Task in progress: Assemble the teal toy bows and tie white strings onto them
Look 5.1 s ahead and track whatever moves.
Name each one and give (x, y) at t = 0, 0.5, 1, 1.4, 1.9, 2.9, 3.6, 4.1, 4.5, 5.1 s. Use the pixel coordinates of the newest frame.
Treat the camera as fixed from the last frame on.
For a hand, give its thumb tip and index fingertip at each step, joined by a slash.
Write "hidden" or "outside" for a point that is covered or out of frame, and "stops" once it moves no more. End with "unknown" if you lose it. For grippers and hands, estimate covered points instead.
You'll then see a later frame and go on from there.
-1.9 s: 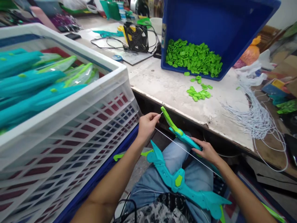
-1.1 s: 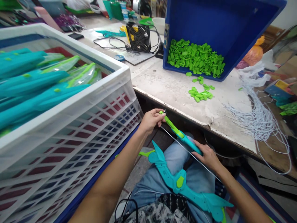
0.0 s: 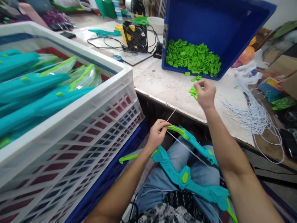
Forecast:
teal toy bow with green tips: (209, 155) (209, 155) (210, 157) (211, 158) (210, 157) (210, 160) stops
teal toy bow with green tips: (185, 179) (185, 179) (185, 179) (185, 179) (185, 179) (185, 179) (186, 180) (187, 180) (192, 193) (198, 196)
white bow string: (193, 154) (215, 172) (216, 178) (218, 178) (220, 189) (207, 183) (198, 176) stops
white bow string: (157, 191) (157, 191) (157, 191) (157, 191) (157, 191) (157, 191) (160, 194) (162, 195) outside (168, 218)
left hand: (170, 124)/(171, 124) (161, 116)/(160, 116) (166, 120)/(163, 121) (165, 122)/(165, 121) (166, 126)/(166, 128) (162, 135)/(164, 135) (146, 193)/(147, 190) (145, 194)/(144, 201) (149, 169)/(150, 190) (133, 158)/(132, 157)
right hand: (193, 85)/(191, 89) (165, 124)/(164, 126) (165, 120)/(160, 117) (166, 121)/(161, 120) (169, 125)/(166, 128) (165, 133)/(164, 134) (145, 157)/(140, 151) (151, 154)/(145, 146) (151, 160)/(147, 149) (156, 164)/(152, 151)

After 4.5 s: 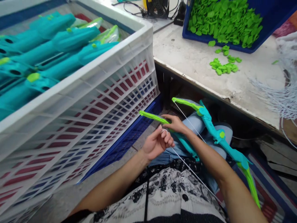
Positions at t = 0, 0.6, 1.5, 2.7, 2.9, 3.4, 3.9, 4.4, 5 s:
teal toy bow with green tips: (196, 157) (200, 159) (198, 161) (194, 160) (193, 158) (185, 144) (189, 133) (195, 132) (200, 151)
white bow string: (190, 169) (168, 156) (168, 155) (173, 152) (170, 146) (171, 128) (190, 126) (186, 142) (189, 144)
left hand: (162, 123)/(162, 139) (149, 112)/(148, 114) (152, 108)/(153, 110) (158, 104)/(157, 102) (159, 103)/(159, 101) (166, 100)/(169, 103) (160, 91)/(160, 93) (167, 97)/(165, 100) (166, 101)/(167, 99)
right hand: (163, 125)/(160, 116) (167, 127)/(165, 117) (167, 126)/(166, 117) (166, 112)/(164, 105) (160, 99)/(161, 102) unknown

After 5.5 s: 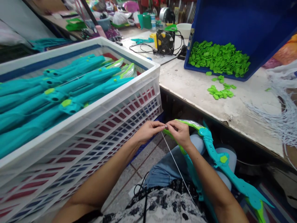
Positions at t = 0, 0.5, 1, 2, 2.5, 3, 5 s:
teal toy bow with green tips: (197, 185) (196, 183) (207, 189) (207, 180) (241, 169) (271, 136) (74, 108)
white bow string: (180, 172) (178, 177) (187, 203) (213, 161) (261, 169) (253, 155) hidden
left hand: (167, 128)/(168, 129) (164, 132)/(164, 133) (181, 166)/(190, 165) (175, 159)/(183, 154) (183, 137)/(186, 125) (193, 69)/(189, 68) unknown
right hand: (168, 125)/(166, 129) (168, 129)/(166, 132) outside/(217, 210) outside/(235, 217) outside outside (223, 178)/(231, 167)

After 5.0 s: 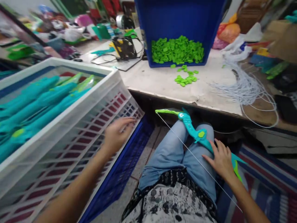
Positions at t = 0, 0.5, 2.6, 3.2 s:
teal toy bow with green tips: (200, 136) (198, 137) (176, 83) (140, 93)
white bow string: (197, 160) (197, 160) (185, 114) (140, 113)
right hand: (204, 151)/(210, 139) (221, 158)/(222, 151) (215, 123)/(225, 112) (171, 139)/(171, 124)

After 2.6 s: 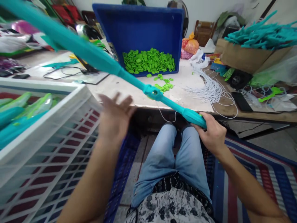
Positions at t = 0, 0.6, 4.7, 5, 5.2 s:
teal toy bow with green tips: (153, 93) (115, 109) hidden hidden hidden
white bow string: (167, 120) (119, 129) hidden hidden hidden
teal toy bow with green tips: hidden hidden hidden (173, 132) (167, 136)
teal toy bow with green tips: hidden hidden hidden (178, 145) (166, 145)
left hand: (109, 97)/(133, 98) (138, 126)/(132, 121) unknown
right hand: (193, 123)/(198, 112) (157, 147)/(154, 133) unknown

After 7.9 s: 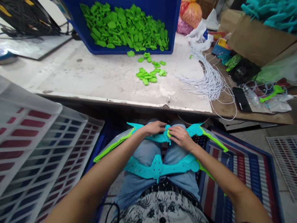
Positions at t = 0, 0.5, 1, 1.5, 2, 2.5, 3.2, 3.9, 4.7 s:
teal toy bow with green tips: (167, 134) (167, 134) (166, 134) (167, 134) (168, 134) (170, 130) (171, 131) (170, 130) (163, 127)
small green plastic cap: hidden hidden hidden (150, 73) (170, 95) (173, 104) (171, 133) (167, 129) (163, 125)
left hand: (168, 131)/(170, 130) (171, 129)/(169, 131) (167, 131)/(168, 127) (163, 144)/(168, 132) (163, 138)/(167, 130) (168, 128)/(165, 129) (171, 132)/(167, 129) (171, 134)/(167, 130) (159, 135)/(166, 128)
right hand: (168, 138)/(166, 135) (167, 135)/(167, 132) (166, 136)/(165, 125) (148, 77)/(149, 78) (170, 95)/(167, 92) (171, 108)/(171, 103) (170, 136)/(169, 132) (170, 137)/(169, 121) (160, 91)/(160, 87)

